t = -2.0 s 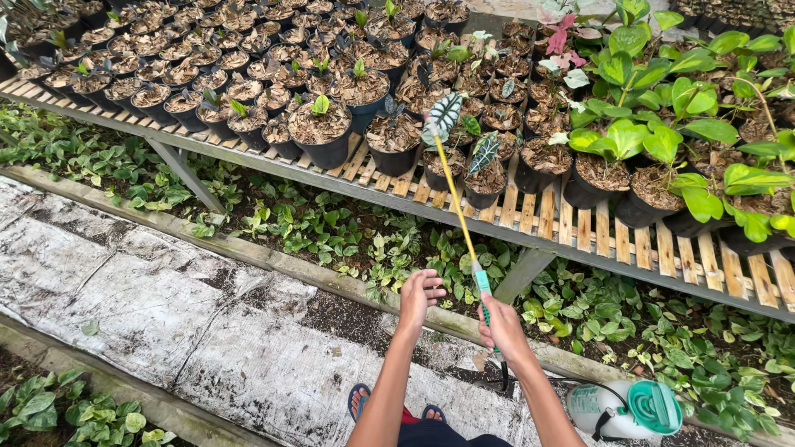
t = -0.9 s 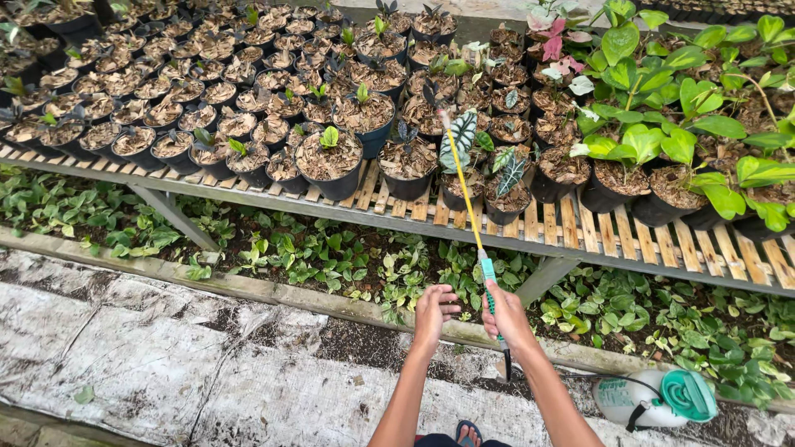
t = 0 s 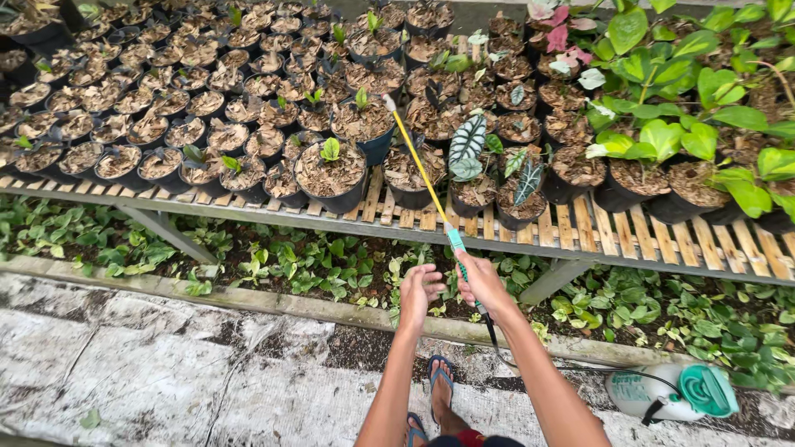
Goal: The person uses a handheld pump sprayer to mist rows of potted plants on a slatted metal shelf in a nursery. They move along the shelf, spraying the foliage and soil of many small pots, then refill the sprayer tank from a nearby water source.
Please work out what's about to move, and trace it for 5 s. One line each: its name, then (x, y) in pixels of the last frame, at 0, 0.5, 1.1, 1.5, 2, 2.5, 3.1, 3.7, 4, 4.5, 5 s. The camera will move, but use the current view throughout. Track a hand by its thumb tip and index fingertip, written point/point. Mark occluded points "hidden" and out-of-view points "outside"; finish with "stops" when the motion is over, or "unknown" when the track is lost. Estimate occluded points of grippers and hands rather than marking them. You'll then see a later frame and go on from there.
yellow spray wand with teal handle: (445, 220) (444, 195) (439, 187) (437, 183) (436, 181) (437, 137) (430, 128) (428, 131) (425, 127) stops
left hand: (419, 270)/(433, 267) (423, 233)/(435, 231) (424, 230)/(436, 230) (425, 227)/(437, 228) (418, 230)/(430, 229) (410, 232)/(422, 231) (402, 235)/(413, 234) (399, 233)/(413, 231) stops
right hand: (459, 250)/(460, 275) (460, 226)/(460, 249) (458, 217)/(460, 240) (454, 214)/(455, 236) (455, 211)/(455, 233) (451, 166)/(450, 190) (440, 154)/(440, 178) (439, 153)/(439, 177) (436, 148)/(438, 173) (436, 138)/(437, 162) (432, 140)/(434, 163)

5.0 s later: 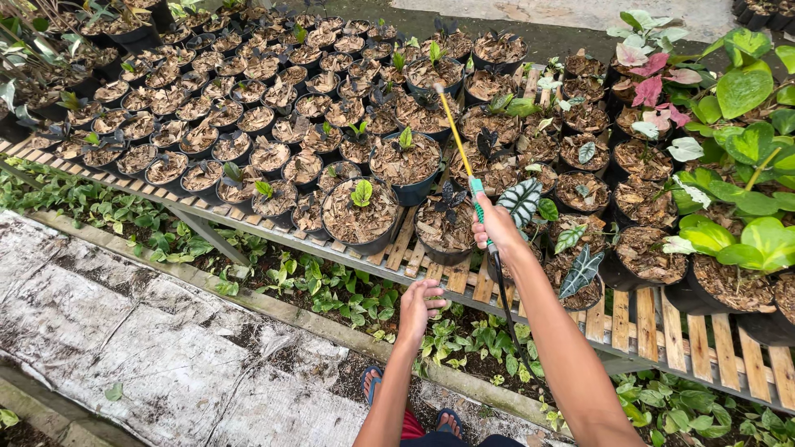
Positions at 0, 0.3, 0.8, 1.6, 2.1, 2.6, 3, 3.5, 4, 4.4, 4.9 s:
yellow spray wand with teal handle: (471, 173) (473, 142) (481, 122) (481, 127) (475, 133) (479, 131) (473, 132) (480, 132) (480, 130) (472, 140) (480, 138)
left hand: (421, 285)/(436, 284) (418, 284)/(432, 282) (409, 285)/(423, 283) (408, 277)/(422, 274) (412, 276)/(426, 274) stops
right hand: (479, 193)/(478, 218) (481, 168)/(475, 192) (490, 143)/(486, 168) (484, 151)/(484, 173) (481, 154)/(483, 175) (481, 154)/(483, 176) (478, 155)/(481, 177) (483, 156)/(484, 177) (482, 156)/(482, 179) stops

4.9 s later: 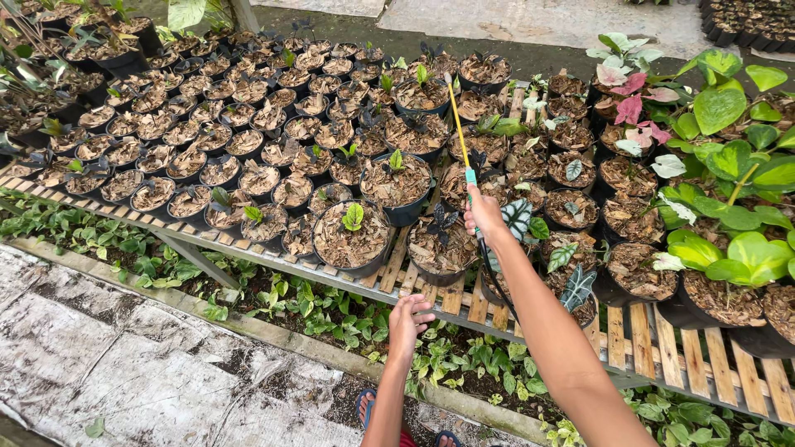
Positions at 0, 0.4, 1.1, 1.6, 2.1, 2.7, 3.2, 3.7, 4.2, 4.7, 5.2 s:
yellow spray wand with teal handle: (467, 163) (487, 162) (497, 163) (497, 166) (506, 190) (520, 182) (520, 171) (493, 174) (525, 244) (532, 284) (521, 334)
left hand: (408, 301)/(423, 298) (410, 303)/(424, 300) (414, 304)/(428, 301) (415, 304)/(429, 302) (422, 307)/(437, 305) (431, 309)/(446, 307) (425, 305)/(441, 304) (424, 305)/(440, 304) (431, 314)/(445, 312) (446, 326)/(460, 325) (432, 356)/(449, 355)
right hand: (471, 185)/(470, 207) (486, 186)/(482, 208) (496, 188)/(492, 209) (497, 189)/(494, 211) (511, 218)/(507, 241) (525, 210)/(519, 234) (523, 198)/(516, 220) (503, 205)/(499, 229) (531, 282)/(521, 305) (543, 329)/(533, 354) (534, 388)/(525, 415)

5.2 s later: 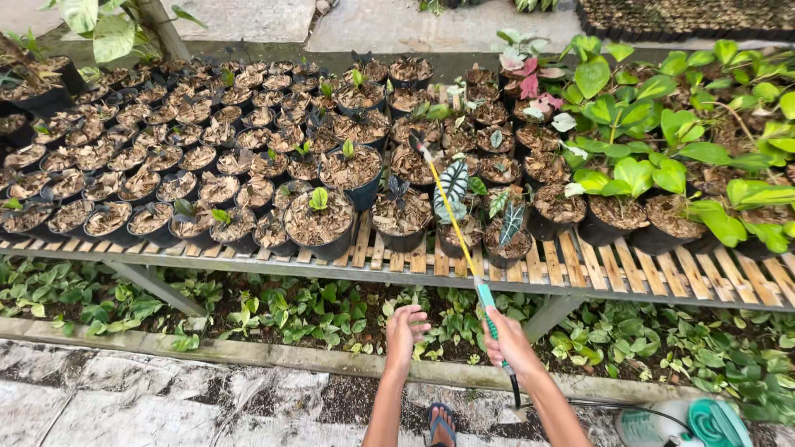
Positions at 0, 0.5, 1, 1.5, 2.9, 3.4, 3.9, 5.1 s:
yellow spray wand with teal handle: (473, 268) (489, 314) (487, 330) (512, 355) (525, 346) (508, 331) (488, 258) (424, 138)
left hand: (406, 310)/(420, 307) (431, 353)/(447, 351) (437, 347)/(452, 344) (476, 369)/(490, 366) (501, 380)/(512, 376) (490, 369)/(500, 365) (474, 314)/(485, 311) (403, 262)/(416, 259)
right hand: (491, 308)/(488, 332) (506, 362)/(502, 387) (509, 379)/(509, 409) (543, 402)/(547, 431) (565, 389)/(571, 417) (542, 367)/(551, 393) (516, 286)/(524, 312) (436, 159)/(439, 179)

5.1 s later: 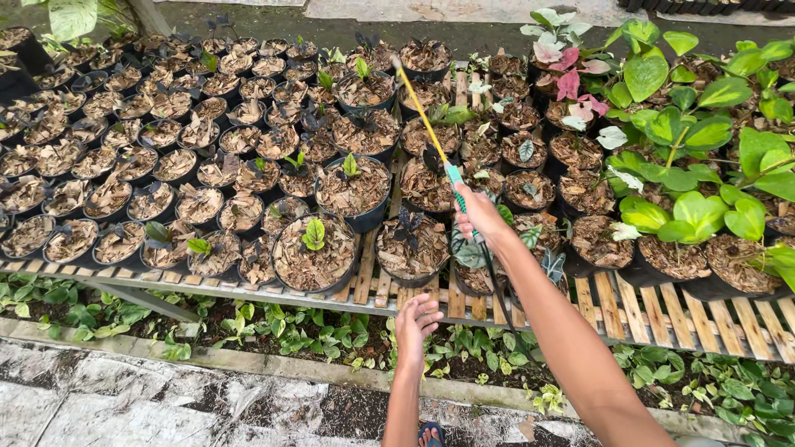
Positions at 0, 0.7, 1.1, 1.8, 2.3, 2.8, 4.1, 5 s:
yellow spray wand with teal handle: (443, 158) (437, 159) (471, 146) (476, 169) (489, 218) (530, 311) (556, 438) (543, 374)
left hand: (412, 302)/(428, 297) (414, 299)/(430, 294) (418, 304)/(434, 300) (436, 305)/(451, 301) (459, 310)/(475, 307) (504, 331)/(519, 332) (536, 425)/(553, 425) (518, 399)/(536, 400)
right hand: (457, 184)/(460, 208) (452, 182)/(455, 205) (480, 170)/(480, 193) (488, 194)/(489, 219) (505, 250)/(506, 276) (552, 359)/(553, 384) outside (572, 428)/outside

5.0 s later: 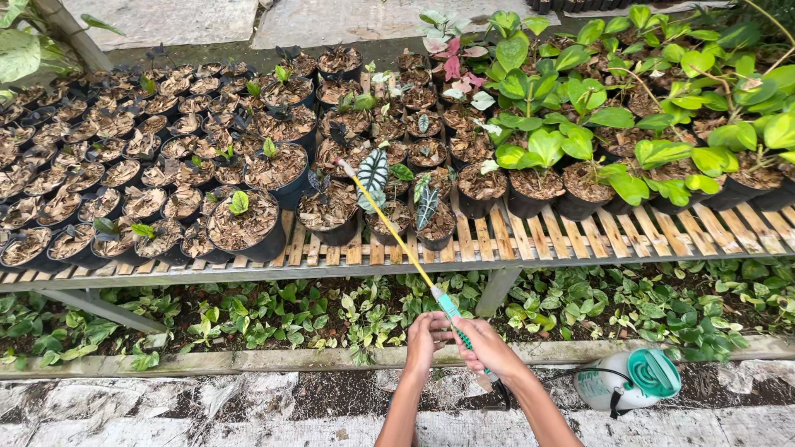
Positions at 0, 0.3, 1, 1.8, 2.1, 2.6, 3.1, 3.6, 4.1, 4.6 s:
yellow spray wand with teal handle: (430, 283) (404, 300) (408, 257) (382, 198) (367, 183) (344, 147) (339, 133) (361, 133) (374, 184) (407, 256)
left hand: (427, 317)/(443, 317) (418, 306)/(434, 307) (415, 292)/(431, 293) (404, 276)/(419, 275) (401, 270)/(414, 269) (393, 268)/(408, 267) (379, 268)/(394, 267) (382, 269)/(397, 267) (390, 268)/(405, 270) (417, 276)/(430, 279)
right hand: (454, 319)/(462, 342) (440, 327)/(454, 345) (436, 284)/(445, 305) (402, 223)/(407, 245) (383, 205)/(387, 226) (359, 172)/(364, 194) (352, 155)/(358, 177) (370, 158)/(374, 178) (388, 212)/(393, 235) (429, 290)/(431, 311)

